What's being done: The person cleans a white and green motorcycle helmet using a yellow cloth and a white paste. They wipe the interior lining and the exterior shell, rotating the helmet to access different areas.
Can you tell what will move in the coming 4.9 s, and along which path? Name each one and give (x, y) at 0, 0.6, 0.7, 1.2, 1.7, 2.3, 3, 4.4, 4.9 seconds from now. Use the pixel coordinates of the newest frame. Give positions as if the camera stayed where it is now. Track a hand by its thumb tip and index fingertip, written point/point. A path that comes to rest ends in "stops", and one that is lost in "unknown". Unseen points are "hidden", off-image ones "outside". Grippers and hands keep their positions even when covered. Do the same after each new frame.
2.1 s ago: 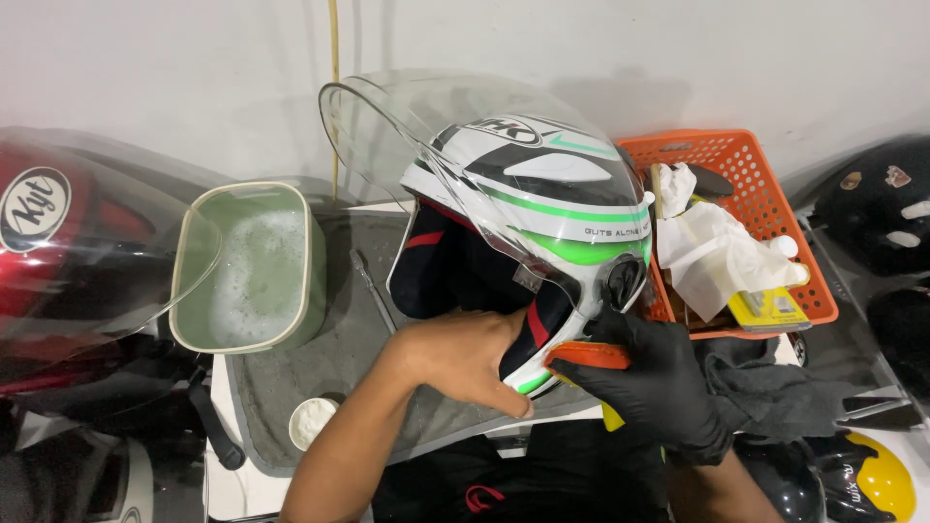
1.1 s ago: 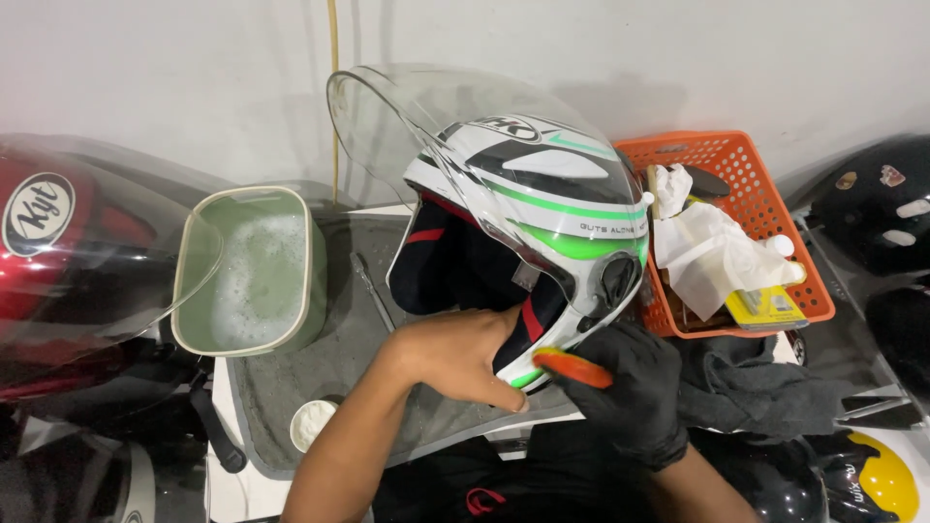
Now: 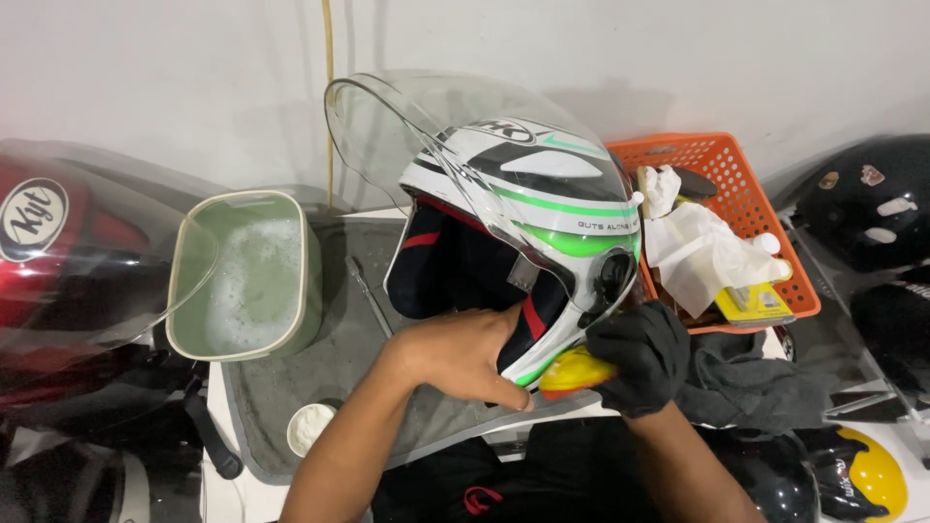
yellow cloth with orange pad: (577, 372) (603, 323) (587, 341) (562, 357) (581, 334) (592, 377) (605, 368) (554, 362) (529, 359)
left hand: (524, 403)/(525, 345) (527, 405)/(527, 344) (523, 404)/(523, 346) (527, 408)/(536, 323) (526, 407)/(529, 326) (521, 406)/(541, 309) (526, 406)/(540, 313) (521, 406)/(547, 325) (520, 412)/(528, 340)
right hand: (561, 331)/(592, 321) (582, 315)/(611, 316) (567, 332)/(600, 338) (528, 351)/(587, 359) (551, 329)/(601, 337) (586, 357)/(593, 338) (603, 341)/(632, 349) (549, 349)/(543, 339) (540, 379)/(525, 363)

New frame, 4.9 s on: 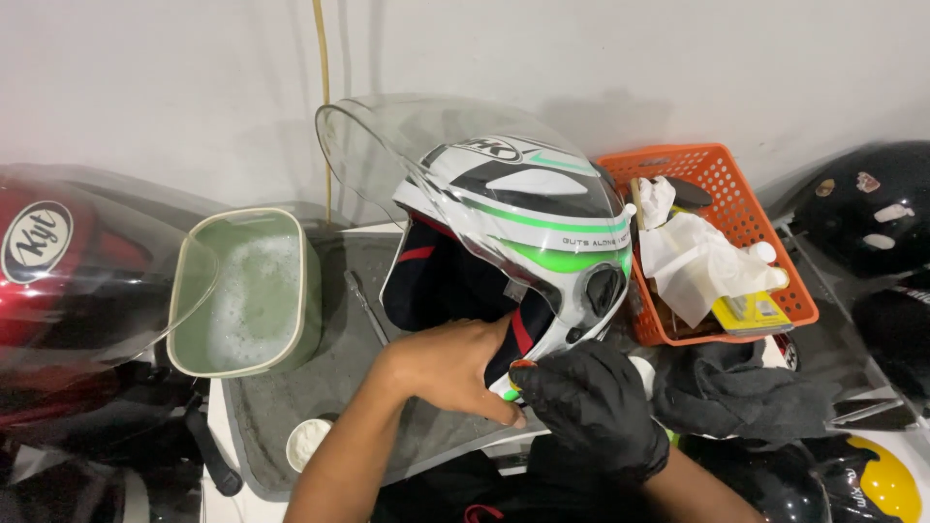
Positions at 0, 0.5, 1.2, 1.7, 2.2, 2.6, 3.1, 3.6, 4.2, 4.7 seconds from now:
yellow cloth with orange pad: (525, 369) (558, 360) (566, 367) (562, 364) (544, 366) (537, 375) (543, 371) (562, 360) (534, 371) (548, 366)
left hand: (516, 423)/(524, 350) (524, 418)/(537, 335) (527, 418)/(532, 340) (525, 415)/(527, 343) (523, 413)/(520, 346) (518, 415)/(518, 356) (512, 407)/(512, 353) (508, 403)/(507, 345) (508, 408)/(512, 348) (530, 418)/(533, 326)
right hand: (536, 389)/(520, 373) (562, 348)/(554, 329) (547, 355)/(566, 336) (553, 350)/(561, 333) (548, 362)/(541, 340) (525, 374)/(508, 370) (527, 377)/(512, 361) (567, 344)/(562, 324) (528, 387)/(516, 360) (551, 357)/(539, 335)

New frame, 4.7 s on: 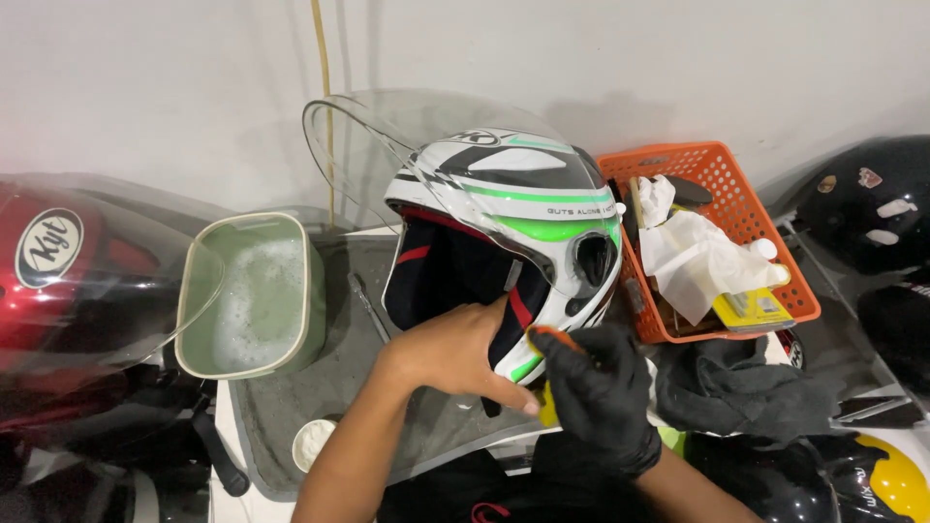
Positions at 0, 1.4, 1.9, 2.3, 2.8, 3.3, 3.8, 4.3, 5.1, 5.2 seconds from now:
yellow cloth with orange pad: (549, 360) (534, 386) (536, 395) (539, 390) (538, 393) (545, 408) (533, 396) (541, 403) (534, 404) (542, 410)
left hand: (531, 411)/(534, 322) (521, 415)/(528, 320) (524, 407)/(526, 318) (521, 412)/(531, 319) (516, 411)/(530, 321) (516, 420)/(528, 330) (511, 423)/(524, 325) (517, 422)/(528, 315) (479, 317)/(523, 308) (473, 314)/(528, 296)
right hand: (552, 351)/(539, 329) (533, 379)/(516, 357) (554, 368)/(521, 342) (548, 374)/(505, 355) (551, 362)/(520, 339) (542, 384)/(504, 360) (538, 377)/(507, 354) (550, 365)/(519, 344) (539, 390)/(519, 374) (557, 382)/(557, 355)

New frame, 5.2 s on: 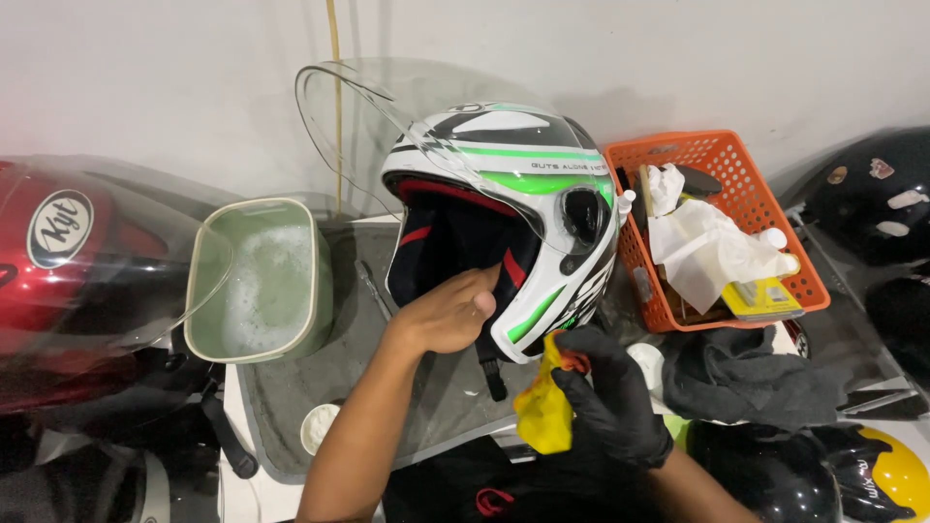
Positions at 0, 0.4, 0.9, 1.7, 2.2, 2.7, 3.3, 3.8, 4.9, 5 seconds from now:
yellow cloth with orange pad: (548, 395) (542, 388) (529, 378) (532, 382) (536, 370) (522, 357) (530, 365) (545, 372) (541, 361) (532, 355)
left hand: (483, 296)/(535, 282) (501, 289)/(497, 306) (512, 276)/(487, 306) (509, 278)/(491, 303) (509, 277)/(485, 302) (513, 278)/(479, 304) (518, 281)/(484, 306) (523, 279)/(481, 304) (519, 273)/(471, 302) (517, 274)/(470, 301)
right hand: (564, 368)/(563, 341) (548, 380)/(543, 356) (533, 383)/(519, 347) (541, 378)/(519, 345) (553, 363)/(514, 340) (537, 358)/(507, 332) (555, 369)/(509, 345) (554, 361)/(521, 340) (547, 349)/(517, 331) (543, 349)/(508, 325)

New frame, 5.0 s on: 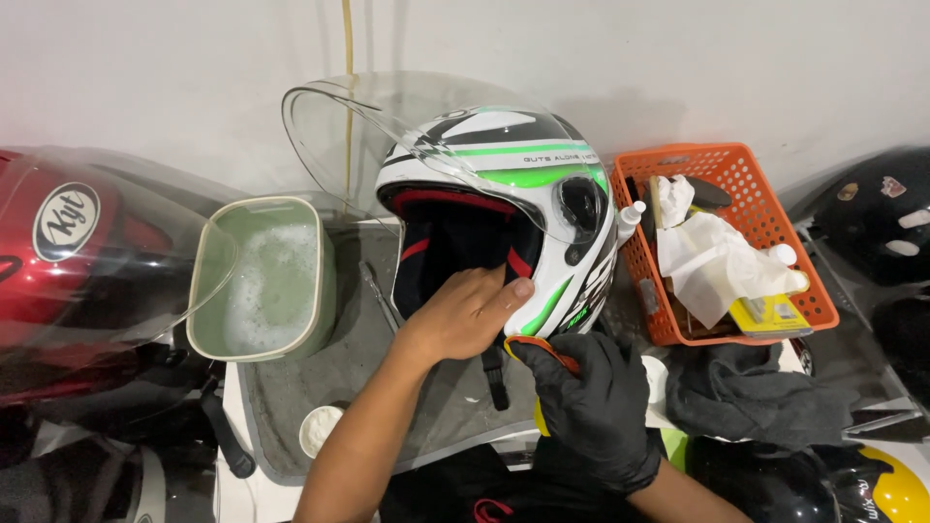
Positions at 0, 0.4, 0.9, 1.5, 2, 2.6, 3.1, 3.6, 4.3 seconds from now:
yellow cloth with orange pad: (539, 366) (561, 382) (544, 404) (533, 402) (530, 411) (528, 430) (522, 430) (526, 427) (527, 420)
left hand: (527, 284)/(478, 309) (528, 283)/(480, 312) (520, 278)/(477, 309) (530, 289)/(478, 315) (535, 291)/(487, 319) (544, 298)/(496, 320) (541, 294)/(488, 323) stops
right hand: (551, 360)/(516, 335) (575, 373)/(536, 346) (558, 383)/(538, 347) (546, 376)/(527, 344) (542, 386)/(534, 348) (544, 413)/(548, 366) (537, 407)/(541, 353) (538, 407)/(540, 359) (538, 408)/(535, 359)

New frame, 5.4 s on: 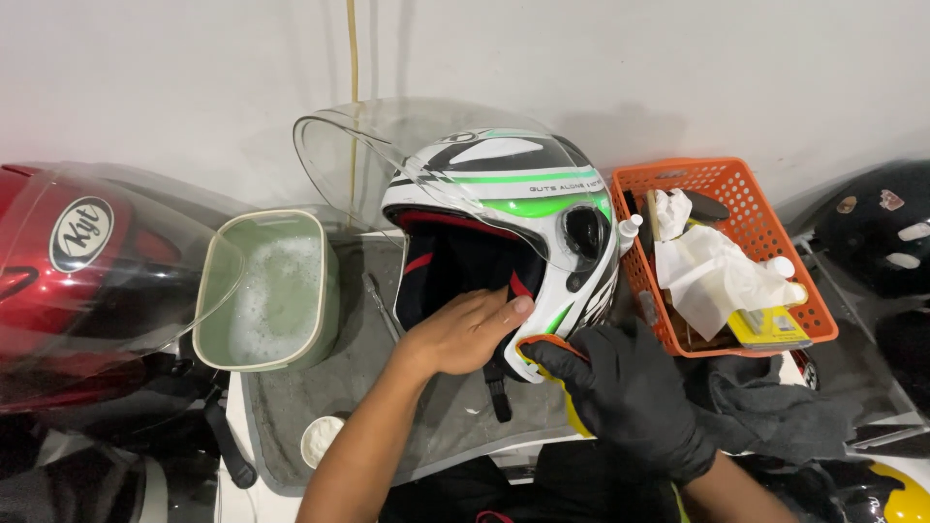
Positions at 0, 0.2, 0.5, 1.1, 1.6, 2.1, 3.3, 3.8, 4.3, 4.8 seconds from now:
yellow cloth with orange pad: (557, 363) (544, 353) (545, 357) (549, 387) (541, 426) (537, 429) (553, 414) (543, 402) (548, 390) (543, 381)
left hand: (526, 301)/(492, 326) (531, 306)/(496, 328) (516, 308)/(540, 304) (541, 313)/(522, 332) (530, 302)/(478, 317) (526, 354)/(512, 311) (509, 332)/(514, 311) (504, 331)/(513, 316) (506, 332)/(496, 326) (511, 333)/(509, 325)
right hand: (571, 357)/(525, 339) (578, 357)/(521, 356) (559, 368)/(520, 353) (561, 388)/(519, 381) (554, 410)/(533, 370) (550, 417)/(539, 373) (567, 395)/(568, 355) (560, 385)/(562, 346) (566, 374)/(575, 331) (560, 369)/(554, 324)

